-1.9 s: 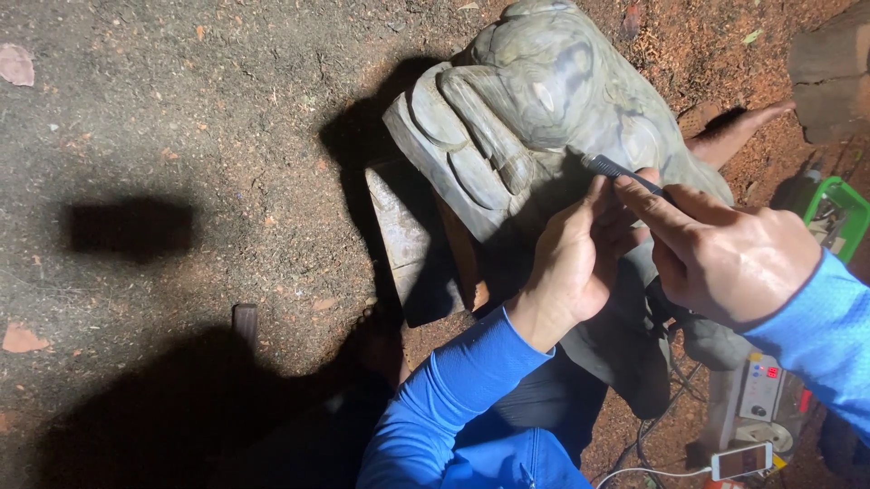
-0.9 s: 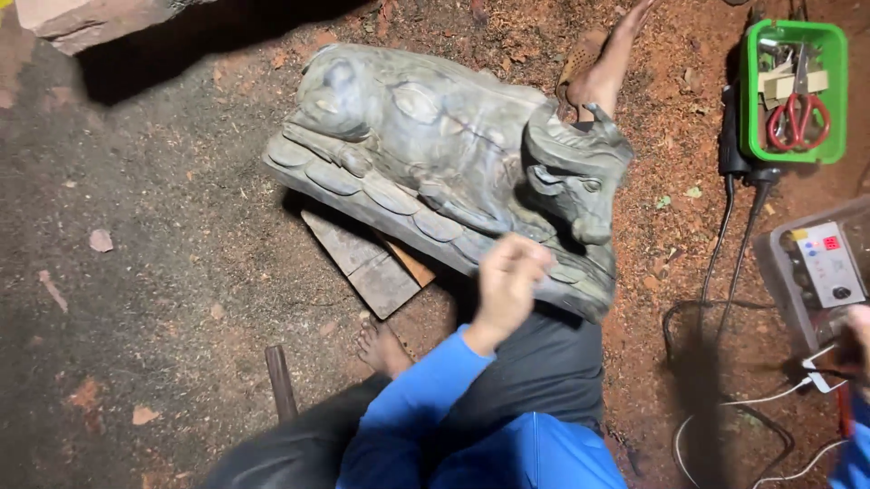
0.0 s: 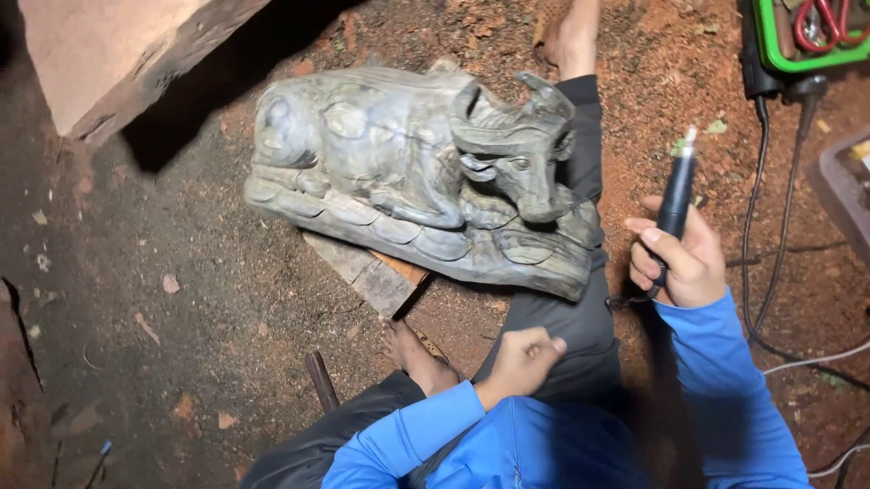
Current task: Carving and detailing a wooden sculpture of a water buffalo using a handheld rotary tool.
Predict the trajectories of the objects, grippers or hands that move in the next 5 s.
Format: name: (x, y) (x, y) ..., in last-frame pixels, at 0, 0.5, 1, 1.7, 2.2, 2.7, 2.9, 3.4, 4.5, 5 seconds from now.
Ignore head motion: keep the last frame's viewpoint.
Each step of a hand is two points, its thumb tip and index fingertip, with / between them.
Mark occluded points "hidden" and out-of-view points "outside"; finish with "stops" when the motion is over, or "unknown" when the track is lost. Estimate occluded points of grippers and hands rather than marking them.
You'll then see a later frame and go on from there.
wooden water buffalo sculpture: (419, 174) (419, 174) (419, 174) (411, 171) (405, 154) (421, 144) (418, 141) (431, 134) (417, 155) (435, 167)
black handheld rotary tool: (673, 211) (671, 202) (623, 173) (602, 191) (610, 150) (619, 115) (626, 128) (632, 121) (624, 160) (627, 200)
orange sandpaper piece: (401, 268) (401, 268) (401, 268) (401, 268) (401, 268) (401, 268) (401, 268) (391, 235) (377, 251) (377, 251)
left hand: (554, 341)/(547, 355) (505, 272)/(506, 279) (403, 287)/(376, 288) (386, 261)/(350, 255) (418, 234)/(424, 246) (437, 209)/(439, 226) (440, 218)/(440, 233) (382, 214)/(366, 219) (499, 237)/(505, 214) (497, 272)/(511, 243)
right hand: (651, 240)/(650, 202) (633, 217)/(640, 213) (578, 190)/(571, 179) (555, 208)/(563, 198) (567, 165)/(576, 158) (583, 135)/(595, 146) (586, 141)/(604, 153) (590, 134)/(615, 156) (586, 178)/(603, 198) (592, 215)/(603, 230)

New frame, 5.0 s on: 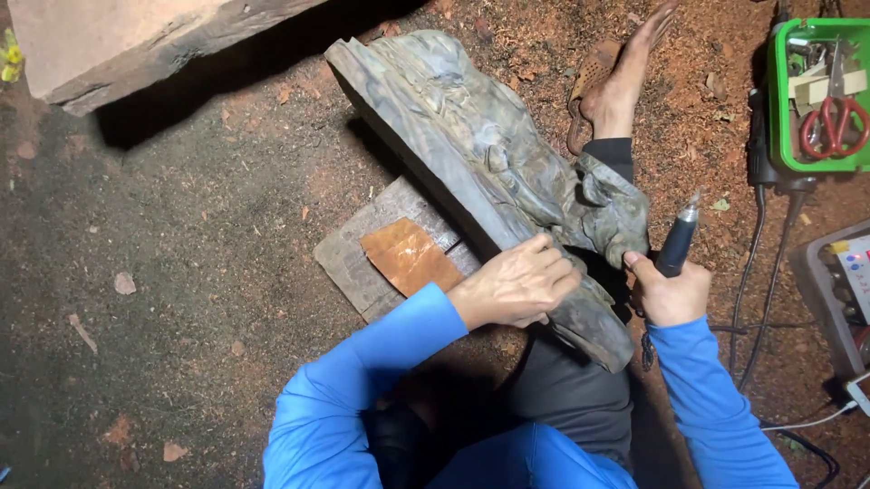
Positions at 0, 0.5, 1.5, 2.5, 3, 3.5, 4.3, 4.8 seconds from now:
black handheld rotary tool: (674, 249) (676, 280) (554, 273) (556, 273) stops
left hand: (547, 300)/(572, 273) (521, 320)/(559, 285) (563, 298)/(539, 262) (572, 313)/(533, 264) (578, 330)/(541, 279) (570, 321)/(535, 271) (578, 327)/(543, 273) (579, 325)/(547, 269)
right hand: (637, 258)/(645, 273) (636, 289)/(648, 288) (558, 299)/(540, 244) (565, 305)/(543, 255) (574, 313)/(546, 261) (564, 306)/(543, 259) (570, 306)/(551, 261) (573, 306)/(554, 263)

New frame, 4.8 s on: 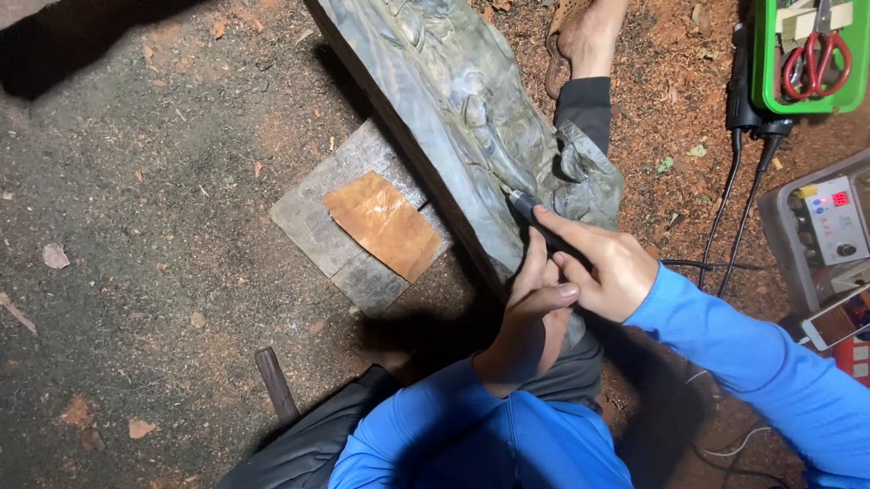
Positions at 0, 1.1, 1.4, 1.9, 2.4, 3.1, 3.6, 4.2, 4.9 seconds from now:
black handheld rotary tool: (551, 232) (558, 235) (558, 236) (560, 239) (588, 245) (383, 277) (366, 237) (355, 262) (342, 281)
left hand: (577, 282)/(536, 223) (591, 292)/(542, 221) (591, 295)/(542, 221) (600, 299)/(547, 215) (560, 273)/(556, 229) (344, 253)/(376, 248) (326, 216)/(365, 203) (318, 238)/(355, 225) (293, 267)/(339, 248)
right hand: (565, 261)/(544, 216) (574, 264)/(549, 219) (573, 265)/(548, 219) (576, 267)/(550, 222) (596, 287)/(587, 229) (599, 481)/(582, 463) (763, 358)/(773, 352) (849, 323)/outside outside

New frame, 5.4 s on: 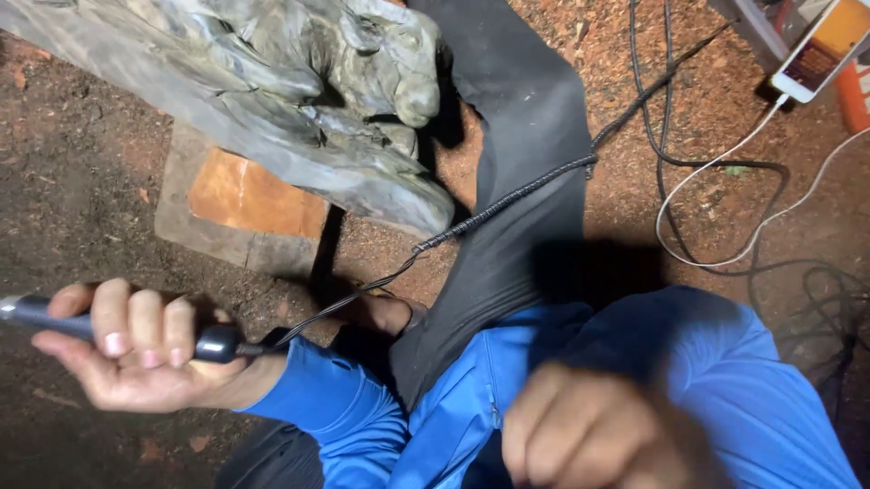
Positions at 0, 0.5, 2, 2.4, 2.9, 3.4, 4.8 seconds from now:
wooden water buffalo sculpture: (258, 82) (258, 82) (258, 82) (258, 82) (258, 82) (258, 82) (246, 118)
black handheld rotary tool: (109, 327) (383, 254) (346, 209) (355, 220) (466, 200) (517, 87) outside
left hand: (45, 343)/(63, 302) (323, 238)/(350, 219) (299, 187)/(335, 167) (323, 207)/(348, 192) (497, 208)/(485, 178) (285, 210)/(242, 177) (333, 178)/(247, 181)
right hand: (521, 416)/(509, 411) (414, 304)/(396, 219) (804, 129)/(826, 111) (736, 150)/(735, 146) (446, 145)/(421, 117) outside (358, 48)/(380, 41)

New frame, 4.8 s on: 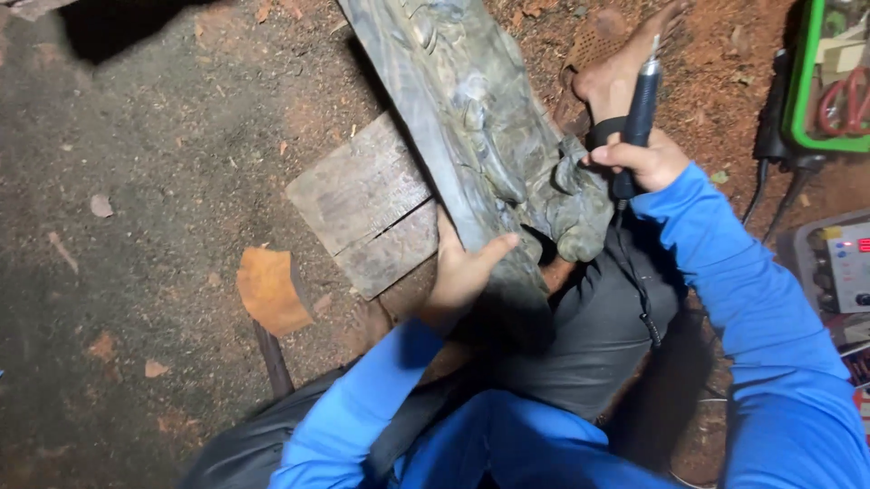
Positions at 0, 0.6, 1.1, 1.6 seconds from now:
wooden water buffalo sculpture: (483, 149) (451, 159) (427, 176) (424, 192)
black handheld rotary tool: (636, 129) (644, 153) (702, 189) (650, 251)
left hand: (534, 229)/(449, 188) (439, 275)/(427, 233) (415, 277)/(388, 254) (435, 295)/(435, 287)
right hand: (595, 154)/(614, 159) (600, 194)/(615, 198) (650, 210)/(664, 222) (610, 259)/(611, 268)

